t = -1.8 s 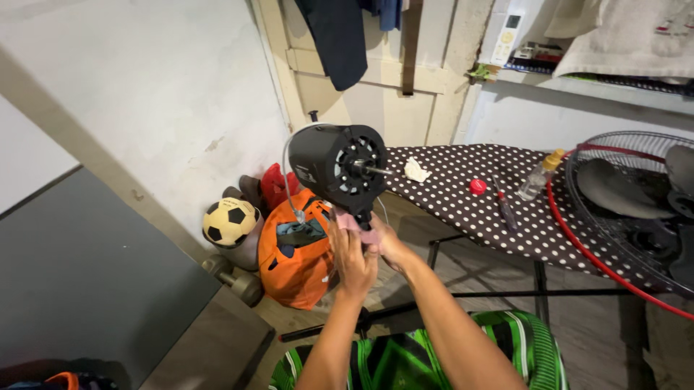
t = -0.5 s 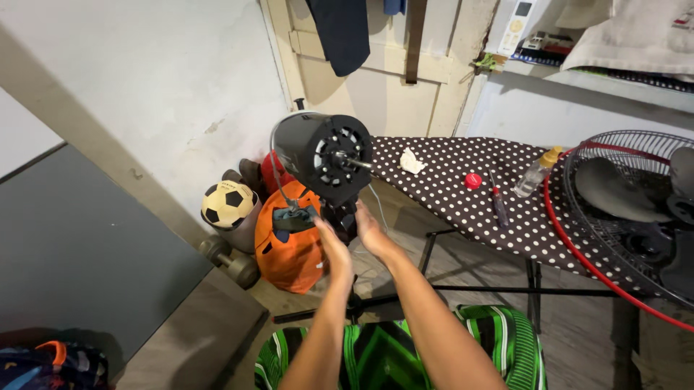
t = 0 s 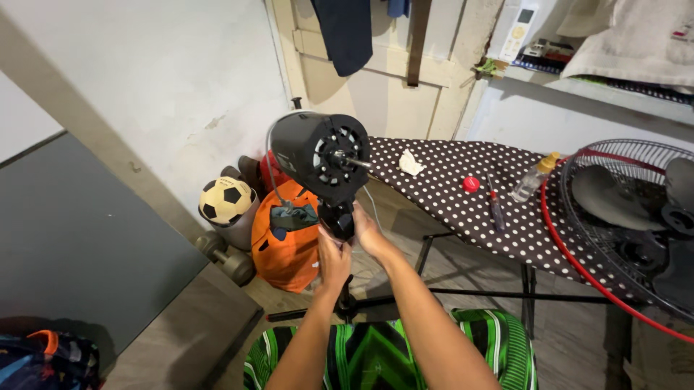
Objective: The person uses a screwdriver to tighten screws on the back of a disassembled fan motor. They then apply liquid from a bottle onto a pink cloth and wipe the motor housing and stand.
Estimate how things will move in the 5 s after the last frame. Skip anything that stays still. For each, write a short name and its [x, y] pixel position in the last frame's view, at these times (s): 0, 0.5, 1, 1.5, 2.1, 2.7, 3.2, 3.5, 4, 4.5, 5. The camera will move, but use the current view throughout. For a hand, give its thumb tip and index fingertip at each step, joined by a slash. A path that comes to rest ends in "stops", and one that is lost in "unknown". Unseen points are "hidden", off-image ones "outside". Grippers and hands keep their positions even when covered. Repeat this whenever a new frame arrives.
pink cloth: hidden hidden [314, 214] [325, 215] [329, 231] [319, 227] [329, 234] [328, 221] [334, 211] [333, 214] [322, 226]
left hand: [347, 241]/[321, 222] [350, 234]/[336, 223] [318, 239]/[308, 208] [311, 212]/[326, 190] [306, 220]/[318, 196] [319, 244]/[319, 224] [330, 240]/[326, 223] [335, 224]/[320, 202] [330, 195]/[331, 196] [331, 207]/[328, 196] [321, 224]/[316, 206]
right hand: [358, 205]/[348, 202] [358, 200]/[347, 203] [358, 205]/[349, 198] [353, 210]/[378, 174] [317, 115]/[313, 102] [297, 124]/[302, 109] stops

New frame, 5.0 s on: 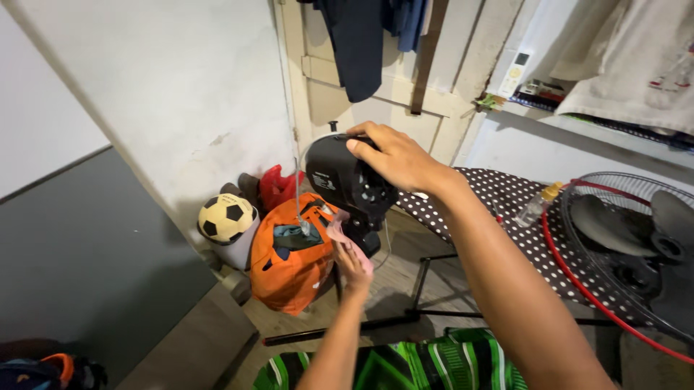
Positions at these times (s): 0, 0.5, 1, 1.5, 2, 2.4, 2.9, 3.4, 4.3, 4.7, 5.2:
pink cloth: [349, 243] [335, 232] [348, 255] [340, 241] [344, 230] [346, 239] [349, 240] [358, 240] [355, 262] [349, 267] [342, 273]
left hand: [349, 240]/[342, 223] [334, 213]/[353, 210] [349, 246]/[346, 237] [327, 233]/[338, 220] [369, 231]/[356, 210] [364, 247]/[345, 219] [359, 237]/[336, 217] [372, 259]/[349, 224] [363, 257]/[342, 246] [372, 245]/[354, 236] [340, 272]/[347, 259]
right hand: [353, 145]/[352, 133] [352, 142]/[352, 131] [351, 145]/[353, 135] [350, 142]/[355, 134] [330, 171]/[325, 142] [331, 173]/[322, 148] [415, 214]/[432, 177] [374, 249]/[393, 220] [414, 246]/[382, 237] [417, 252]/[382, 241] [407, 256]/[391, 250]

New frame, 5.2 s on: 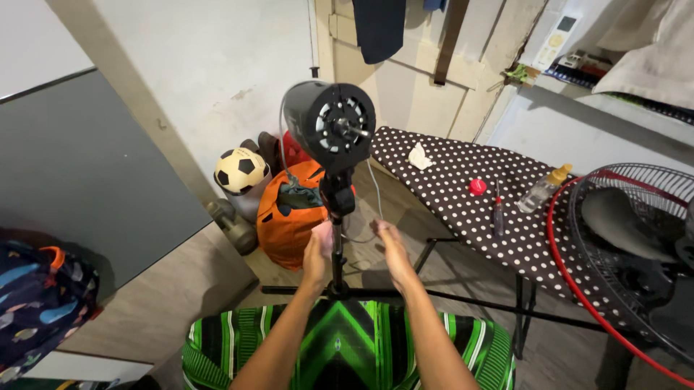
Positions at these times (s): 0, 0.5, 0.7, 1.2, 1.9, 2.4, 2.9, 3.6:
pink cloth: [323, 235] [365, 263] [366, 270] [383, 281] [333, 229] [336, 234] [338, 239] [360, 253]
left hand: [320, 234]/[331, 223] [358, 257]/[352, 245] [343, 248]/[338, 244] [362, 257]/[355, 255] [368, 191]/[344, 172] [356, 197]/[335, 174] [353, 200]/[329, 173] [348, 252]/[348, 246]
right hand: [384, 225]/[375, 220] [357, 270]/[357, 267] [379, 268]/[375, 264] [401, 271]/[378, 264] [330, 225]/[338, 207] [328, 226]/[343, 214] [338, 239]/[344, 221] [356, 253]/[363, 244]

